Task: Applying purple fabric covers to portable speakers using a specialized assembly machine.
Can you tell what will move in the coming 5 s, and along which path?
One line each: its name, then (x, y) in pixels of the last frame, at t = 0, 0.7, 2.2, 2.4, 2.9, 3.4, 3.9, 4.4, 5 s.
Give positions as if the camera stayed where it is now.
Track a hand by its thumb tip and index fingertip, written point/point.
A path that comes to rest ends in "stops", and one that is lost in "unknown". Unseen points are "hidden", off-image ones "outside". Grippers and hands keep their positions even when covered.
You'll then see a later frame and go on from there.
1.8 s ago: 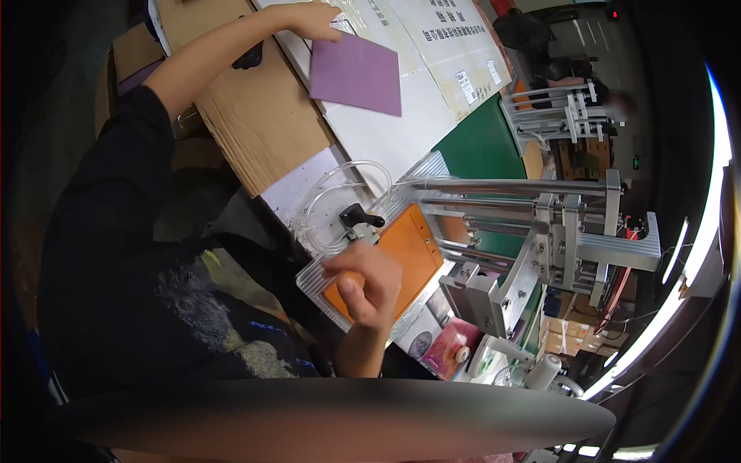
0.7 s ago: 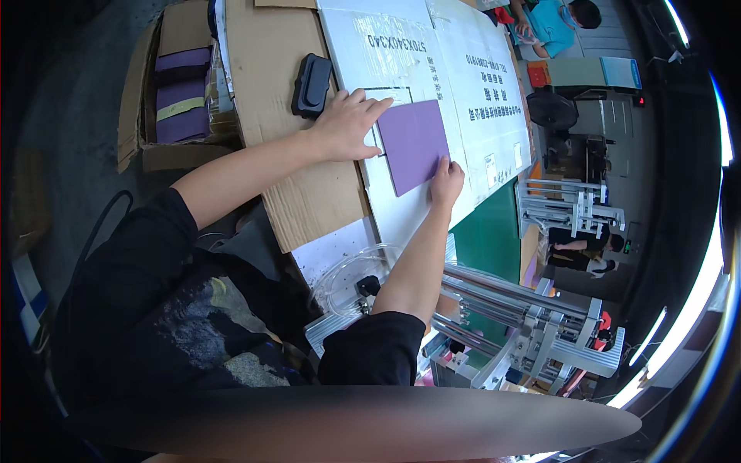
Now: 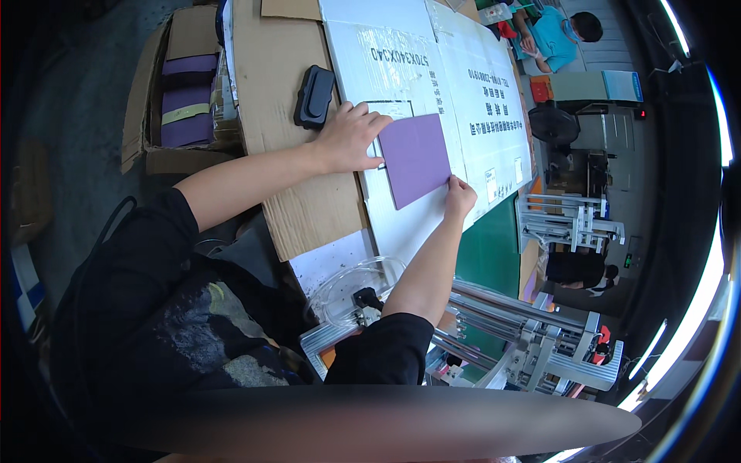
purple fabric sheet: (415, 160) (480, 126) (385, 347) (361, 332) (382, 366) (381, 351) stops
left hand: (378, 157)/(388, 124) (386, 151)/(394, 116) (353, 287)/(366, 286) (348, 249)/(374, 267) (409, 330)/(417, 340) (316, 361)/(343, 350) (314, 362)/(342, 347) (315, 361)/(339, 346) (311, 353)/(308, 343)
right hand: (453, 176)/(453, 180) (569, 163)/(566, 129) (455, 381)/(461, 368) (427, 354)/(430, 337) (429, 371)/(427, 349) (431, 370)/(432, 358) (433, 372)/(436, 356) (433, 373)/(438, 357) (382, 395)/(374, 386)

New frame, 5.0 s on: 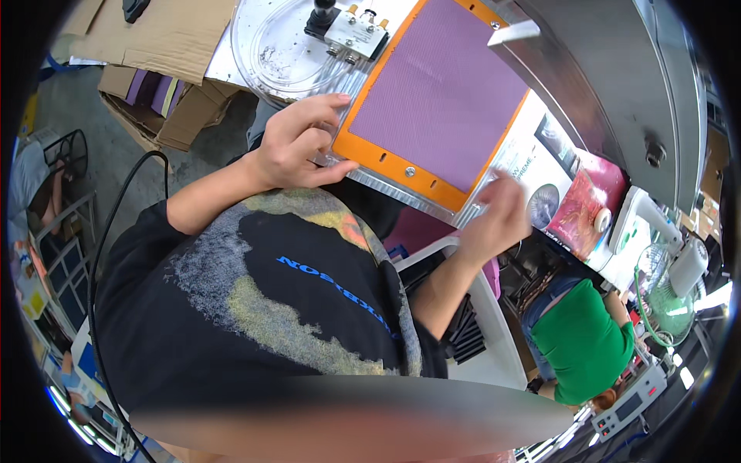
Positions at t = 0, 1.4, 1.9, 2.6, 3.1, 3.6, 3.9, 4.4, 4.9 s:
black perforated speaker shell: hidden hidden hidden hidden hidden (478, 254) (388, 161) (304, 142) (324, 124)
left hand: (350, 158)/(318, 146) (341, 151)/(311, 138) (345, 148)/(311, 140) (327, 140)/(293, 154) (325, 146)/(292, 164) (400, 305)/(438, 234) (345, 251)/(370, 157) (318, 239)/(331, 175) (314, 227)/(331, 145)
right hand: (507, 182)/(490, 171) (420, 199)/(448, 188) (494, 316)/(487, 306) (405, 273)/(417, 272) (412, 287)/(422, 286) (423, 275)/(446, 236) (481, 105)/(478, 80) (470, 2)/outside (473, 2)/outside

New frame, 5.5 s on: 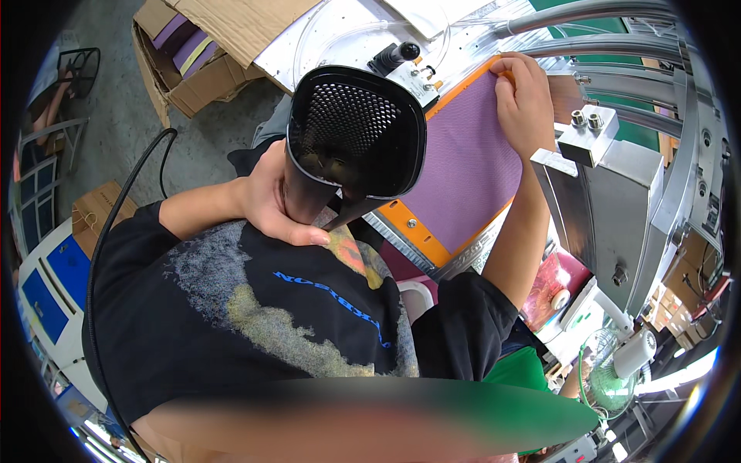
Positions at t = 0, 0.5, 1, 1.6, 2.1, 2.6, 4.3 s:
black perforated speaker shell: (352, 145) (354, 146) (359, 148) (334, 131) (329, 128) (331, 129) (345, 149)
left hand: (316, 240)/(351, 168) (318, 237)/(349, 175) (324, 238)/(355, 166) (313, 230)/(353, 164) (317, 231)/(356, 163) (319, 231)/(354, 164) (302, 256)/(359, 207)
right hand: (506, 78)/(499, 68) (512, 88)/(498, 76) (507, 82)/(511, 66) (518, 201)/(525, 189) (502, 191)/(516, 176) (503, 189)/(518, 177) (583, 219)/(595, 223)

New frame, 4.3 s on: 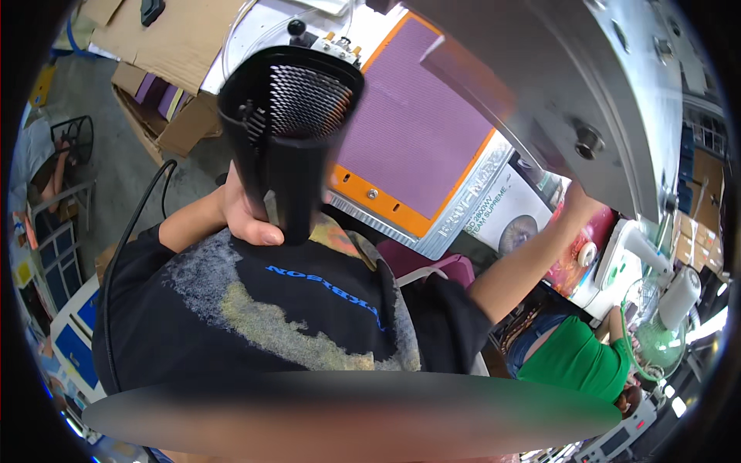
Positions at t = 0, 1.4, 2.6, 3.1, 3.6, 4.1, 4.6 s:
black perforated speaker shell: (289, 139) (441, 224) (516, 126) (535, 162) (548, 157) (471, 179) (399, 135)
left hand: (275, 247)/(316, 189) (387, 272)/(432, 217) (420, 210)/(502, 106) (415, 219)/(493, 147) (398, 217)/(492, 136) (375, 216)/(449, 116) (307, 135)/(347, 86)
right hand: (583, 155)/(597, 156) (469, 231)/(539, 157) (591, 253)/(597, 184) (591, 277)/(593, 219) (605, 281)/(607, 220) (591, 232)/(583, 192) (512, 146)/(456, 131)

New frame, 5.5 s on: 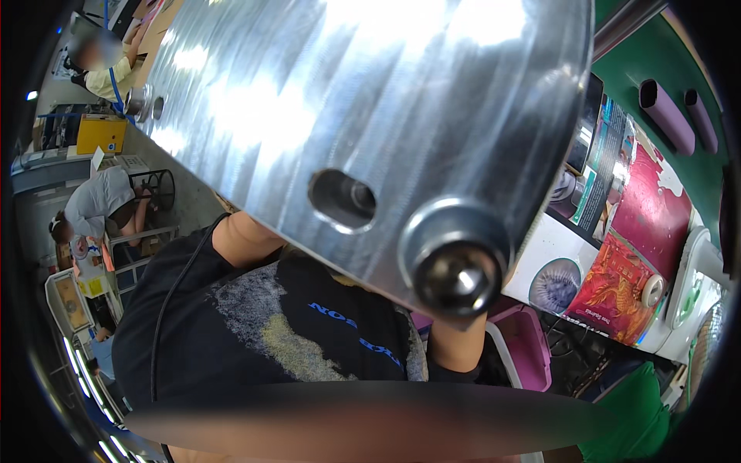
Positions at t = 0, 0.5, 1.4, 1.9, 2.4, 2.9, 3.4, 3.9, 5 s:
black perforated speaker shell: hidden hidden hidden (442, 147) (506, 160) (506, 160) (514, 151) (508, 169) (438, 182)
left hand: (292, 187)/(328, 176) (304, 199)/(346, 189) (350, 185)/(375, 173) (333, 103)/(334, 93) (349, 86)/(355, 65) (336, 110)/(352, 107) (339, 91)/(363, 82) (341, 87)/(356, 70) (345, 125)/(370, 103)
right hand: (508, 209)/(441, 179) (547, 223)/(431, 168) (588, 264)/(472, 158) (489, 225)/(533, 137) (518, 219)/(521, 201) (508, 222)/(516, 205) (562, 286)/(653, 212) (546, 241)/(610, 187) (492, 225)/(519, 197)

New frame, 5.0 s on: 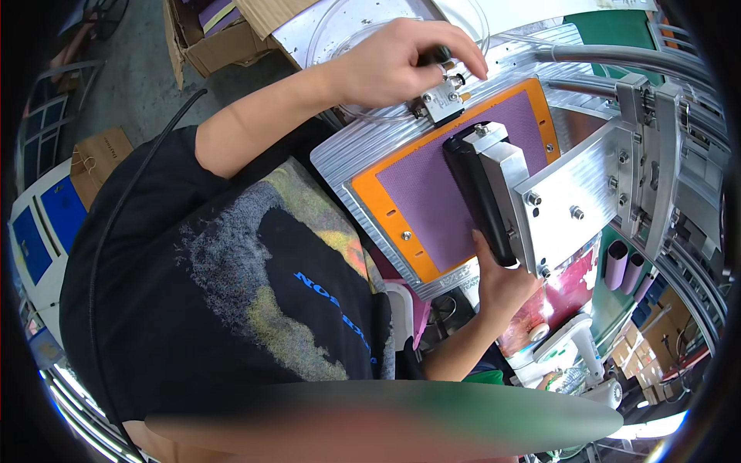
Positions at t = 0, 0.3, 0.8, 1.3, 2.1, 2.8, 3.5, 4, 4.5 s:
purple fabric sheet: (440, 194) (440, 194) (440, 194) (476, 198) (546, 181) (467, 205) (480, 188) (516, 186) (496, 196)
black perforated speaker shell: (480, 191) (483, 189) (495, 194) (522, 177) (554, 129) (514, 179) (519, 168) (502, 179) (490, 148)
black valve lever: (435, 54) (440, 57) (446, 71) stops
left hand: (428, 68)/(474, 74) (435, 67)/(478, 57) (404, 180)/(417, 165) (422, 188)/(414, 171) (510, 180)/(486, 176) (415, 195)/(412, 187) (410, 208)/(393, 192) stops
right hand: (477, 234)/(510, 228) (482, 228)/(522, 221) (482, 235)/(543, 222) (514, 212)/(563, 177) (587, 187)/(572, 171) (502, 219)/(550, 176) (512, 198)/(564, 181) (536, 223)/(560, 201) (504, 236)/(537, 202)

